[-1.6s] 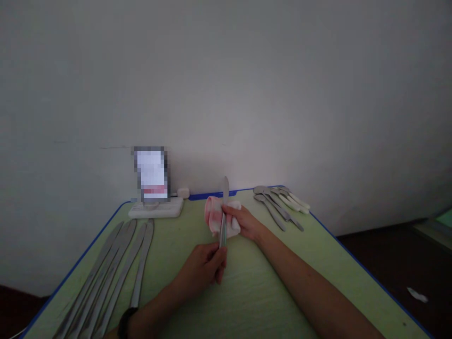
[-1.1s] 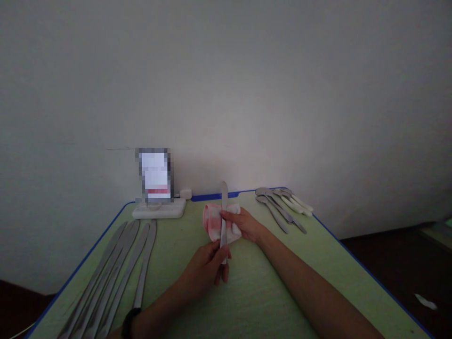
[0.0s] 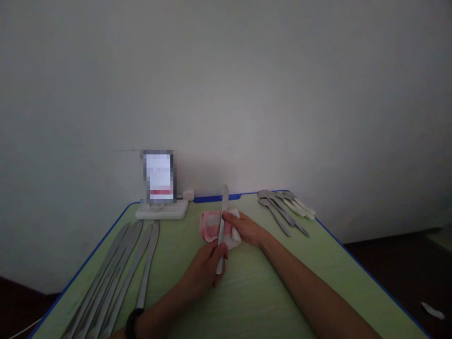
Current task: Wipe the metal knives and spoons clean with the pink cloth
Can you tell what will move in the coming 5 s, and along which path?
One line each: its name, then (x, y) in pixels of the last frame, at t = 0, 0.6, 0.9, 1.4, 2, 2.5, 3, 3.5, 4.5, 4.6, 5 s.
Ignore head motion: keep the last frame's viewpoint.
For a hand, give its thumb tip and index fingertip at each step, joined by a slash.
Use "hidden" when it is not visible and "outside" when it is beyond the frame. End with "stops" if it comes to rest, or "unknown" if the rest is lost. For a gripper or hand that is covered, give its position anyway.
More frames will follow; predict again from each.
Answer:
metal table knife: (222, 225) (223, 217) (226, 220) (229, 224) (224, 217) (222, 217) (228, 220) (228, 216) (235, 222) (235, 222) (232, 217)
pink and white cloth: (219, 228) (228, 207) (223, 214) (230, 208) (224, 211) (220, 219) (230, 207) (230, 209) (239, 203) (239, 204) (235, 206)
left hand: (227, 242)/(226, 257) (223, 239)/(228, 246) (227, 243)/(231, 249) (230, 247)/(232, 258) (225, 241)/(228, 251) (224, 239)/(226, 247) (225, 237)/(229, 249) (223, 237)/(226, 250) (224, 239)/(232, 247) (227, 242)/(232, 249) (226, 239)/(227, 246)
right hand: (223, 213)/(220, 222) (243, 196)/(230, 197) (233, 202)/(228, 206) (237, 199)/(233, 202) (240, 196)/(225, 200) (231, 211)/(222, 202) (241, 197)/(231, 196) (234, 209)/(230, 203) (243, 195)/(240, 198) (243, 195)/(239, 198) (239, 196)/(232, 197)

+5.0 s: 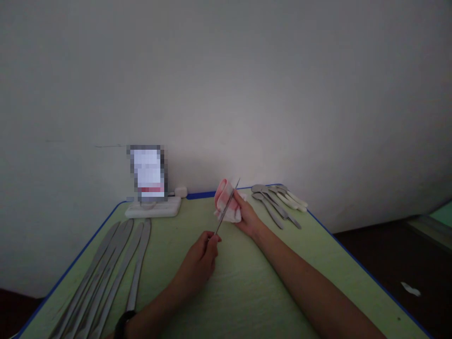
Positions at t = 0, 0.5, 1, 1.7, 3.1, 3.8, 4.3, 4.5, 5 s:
pink and white cloth: (227, 201) (223, 204) (225, 202) (219, 211) (214, 213) stops
left hand: (219, 234)/(220, 241) (221, 237)/(219, 241) (231, 257)/(234, 245) (227, 245)/(227, 252) (220, 234)/(219, 247) (218, 231)/(218, 243) (215, 228)/(216, 239) (221, 233)/(222, 244) (218, 231)/(219, 242)
right hand: (232, 190)/(225, 192) (225, 202)/(221, 200) (226, 198)/(223, 199) (221, 208)/(217, 207) (220, 201)/(211, 206) (218, 209)/(213, 207) (218, 208)/(213, 209) (218, 205)/(213, 209) (223, 197)/(210, 207)

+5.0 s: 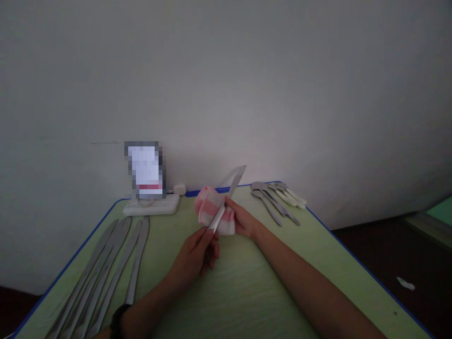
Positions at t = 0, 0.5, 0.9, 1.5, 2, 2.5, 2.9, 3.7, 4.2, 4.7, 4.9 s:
metal table knife: (225, 203) (218, 195) (219, 197) (222, 202) (222, 203) (220, 206) (216, 202) (222, 202) stops
left hand: (216, 228)/(218, 240) (212, 226)/(215, 234) (216, 228)/(216, 241) (218, 229)/(221, 245) (213, 226)/(217, 237) (219, 230)/(223, 242) (221, 235)/(226, 245) stops
right hand: (222, 195)/(209, 205) (224, 201)/(218, 202) (227, 192)/(215, 200) (221, 200)/(217, 207) (220, 213)/(213, 208) (218, 204)/(213, 209) (215, 208)/(213, 213) (219, 204)/(215, 212) stops

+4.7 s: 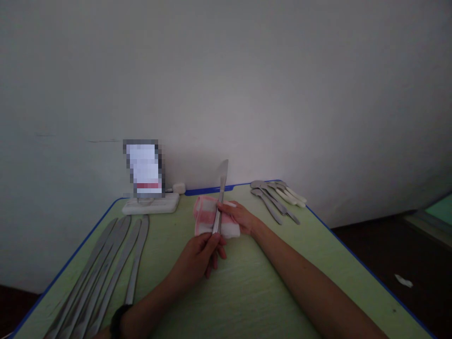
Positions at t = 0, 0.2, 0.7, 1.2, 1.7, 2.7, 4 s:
metal table knife: (220, 201) (220, 201) (220, 201) (219, 201) (221, 212) (221, 214) (233, 213)
pink and white cloth: (215, 217) (215, 217) (216, 217) (215, 216) (216, 211) (221, 199) (233, 193)
left hand: (221, 233)/(224, 245) (222, 232)/(225, 244) (222, 233)/(225, 245) (222, 234)/(225, 247) (224, 245)/(227, 249) (220, 240)/(224, 241) (224, 250)/(229, 251)
right hand: (218, 204)/(215, 212) (218, 205)/(214, 212) (218, 204)/(214, 212) (217, 205)/(214, 212) (218, 198)/(214, 205) (225, 192)/(220, 194) (240, 183)/(235, 188)

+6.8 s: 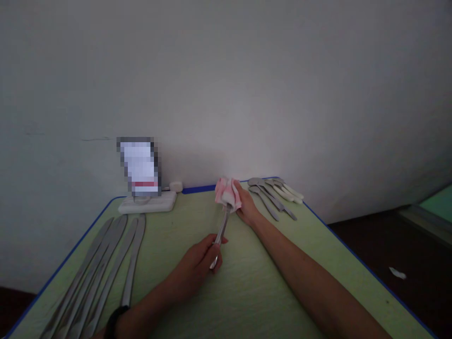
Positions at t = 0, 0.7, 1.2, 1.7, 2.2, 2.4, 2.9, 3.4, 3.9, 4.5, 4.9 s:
metal table knife: (225, 213) (227, 215) (225, 216) (223, 215) (225, 212) (228, 210) (223, 205) (224, 206) (221, 203) (210, 197) (215, 196)
pink and white cloth: (227, 193) (229, 195) (227, 199) (224, 196) (227, 195) (230, 193) (224, 199) (226, 194) (217, 198) (207, 215) (207, 205)
left hand: (220, 242)/(227, 243) (221, 242)/(228, 245) (220, 241)/(227, 242) (220, 239)/(226, 242) (218, 236)/(226, 234) (222, 243)/(228, 236) (220, 237)/(225, 235) (218, 235)/(224, 234) (219, 235)/(223, 235) (217, 230)/(216, 248) (211, 223)/(210, 233)
right hand: (235, 180)/(227, 187) (241, 179)/(234, 193) (238, 179)/(229, 193) (229, 184)/(224, 193) (231, 183)/(226, 192) (235, 181)/(229, 188) (229, 189)/(224, 191) (227, 186)/(225, 188) (222, 193)/(221, 196) (207, 211)/(205, 211) (213, 200)/(210, 200)

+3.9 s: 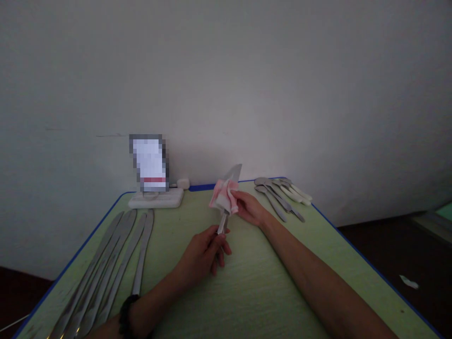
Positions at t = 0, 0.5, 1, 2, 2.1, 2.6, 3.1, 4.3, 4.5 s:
metal table knife: (228, 202) (218, 196) (223, 194) (222, 198) (222, 198) (221, 199) (222, 199) stops
pink and white cloth: (224, 197) (215, 213) (215, 203) (211, 210) (212, 209) (212, 212) (211, 211) (214, 204) (215, 204)
left hand: (226, 233)/(230, 233) (224, 228)/(223, 246) (218, 222)/(218, 231) (217, 221)/(213, 236) (217, 221)/(214, 236) (217, 220)/(213, 238) (213, 220)/(212, 238) (213, 218)/(216, 236) (215, 219)/(216, 236)
right hand: (230, 191)/(228, 194) (215, 209)/(213, 209) (220, 198)/(217, 198) (216, 210)/(212, 209) (216, 208)/(213, 209) (219, 207)/(216, 206) (215, 212)/(212, 210) (220, 201)/(216, 204) (221, 202)/(216, 204)

